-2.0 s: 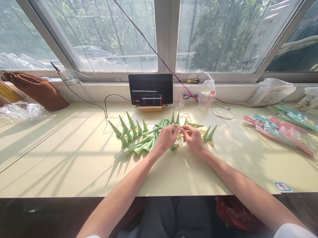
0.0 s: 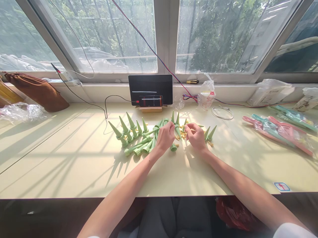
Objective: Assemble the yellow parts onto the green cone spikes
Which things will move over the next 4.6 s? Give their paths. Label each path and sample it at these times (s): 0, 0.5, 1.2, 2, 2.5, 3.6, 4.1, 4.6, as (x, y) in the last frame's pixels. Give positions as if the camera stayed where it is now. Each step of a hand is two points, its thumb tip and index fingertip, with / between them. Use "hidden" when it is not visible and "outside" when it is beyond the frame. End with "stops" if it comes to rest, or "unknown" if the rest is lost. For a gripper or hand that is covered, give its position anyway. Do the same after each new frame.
green cone spike: (173, 146) (173, 146) (176, 147) (177, 136) (176, 134) (173, 127) (174, 128) (176, 127)
left hand: (174, 127)/(176, 128) (179, 132)/(177, 137) (183, 136)/(174, 145) (180, 137)/(181, 137) (178, 132)/(182, 131) (177, 126)/(180, 124) (176, 126)/(180, 124) (174, 127)/(177, 125)

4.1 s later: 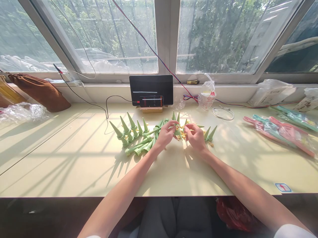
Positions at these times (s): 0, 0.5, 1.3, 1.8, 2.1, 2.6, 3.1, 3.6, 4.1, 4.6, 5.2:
right hand: (185, 127)/(185, 128) (184, 128)/(183, 130) (181, 130)/(181, 133) (181, 130)/(181, 132) (180, 131)/(181, 132) (180, 131)/(180, 131) (180, 131)/(180, 132) (180, 131)/(180, 134) (181, 129)/(183, 138) (177, 133)/(183, 141) (180, 130)/(183, 145)

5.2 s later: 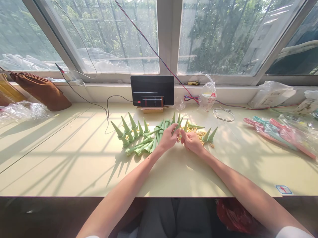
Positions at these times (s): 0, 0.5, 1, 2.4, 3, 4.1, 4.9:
right hand: (181, 130)/(184, 146) (180, 131)/(181, 147) (178, 133)/(180, 135) (178, 133)/(183, 141) (180, 130)/(185, 144) (180, 132)/(184, 142) (180, 130)/(182, 139)

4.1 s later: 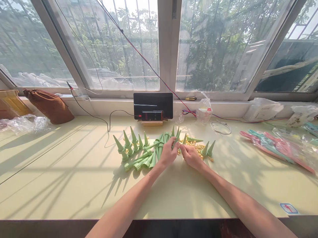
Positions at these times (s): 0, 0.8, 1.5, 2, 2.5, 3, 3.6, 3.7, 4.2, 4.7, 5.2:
right hand: (180, 145)/(185, 155) (180, 144)/(182, 153) (180, 146)/(183, 153) (180, 145)/(185, 155) (180, 145)/(181, 153) (180, 145)/(179, 149) (181, 145)/(180, 149) (181, 144)/(180, 149) (181, 145)/(180, 150) (182, 145)/(184, 153) (181, 144)/(183, 152)

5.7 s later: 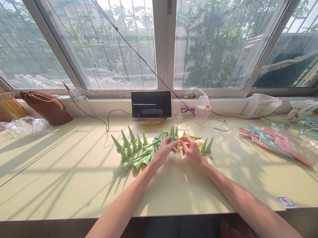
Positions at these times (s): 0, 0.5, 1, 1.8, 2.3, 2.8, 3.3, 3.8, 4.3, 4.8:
green cone spike: (173, 136) (174, 136) (175, 136) (175, 137) (175, 140) (174, 141) (175, 143) (175, 144) (175, 147) (175, 147)
left hand: (180, 141)/(178, 142) (180, 142)/(178, 143) (182, 142)/(179, 143) (181, 142)/(180, 143) (180, 143)/(180, 141) (180, 142)/(181, 140) (179, 138)/(179, 140) (178, 138)/(182, 139) (178, 139)/(183, 145) (178, 139)/(182, 145)
right hand: (180, 141)/(180, 142) (180, 142)/(181, 145) (181, 141)/(183, 146) (181, 141)/(183, 145) (181, 141)/(183, 145) (181, 141)/(183, 145) (180, 142)/(182, 147) (176, 145)/(178, 146) (176, 147)/(179, 150) (175, 147)/(178, 148)

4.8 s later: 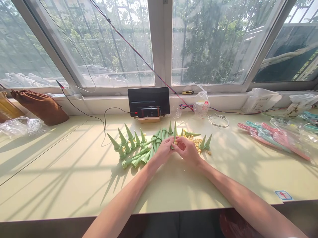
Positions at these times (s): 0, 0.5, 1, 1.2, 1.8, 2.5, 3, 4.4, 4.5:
green cone spike: (173, 145) (173, 141) (173, 137) (173, 135) (177, 137) (158, 128) (151, 132) (151, 136) (151, 136)
left hand: (176, 136)/(180, 142) (175, 134)/(175, 136) (175, 135)/(175, 136) (176, 135)/(175, 136) (178, 140)/(177, 138) (160, 129)/(160, 127) (153, 132)/(154, 132) (172, 141)/(174, 140) (172, 142)/(173, 140)
right hand: (174, 145)/(176, 145) (177, 140)/(178, 142) (177, 139)/(178, 143) (177, 139)/(179, 143) (183, 133)/(183, 137) (181, 135)/(181, 139) (181, 136)/(181, 141) (178, 139)/(179, 143) (178, 139)/(179, 143)

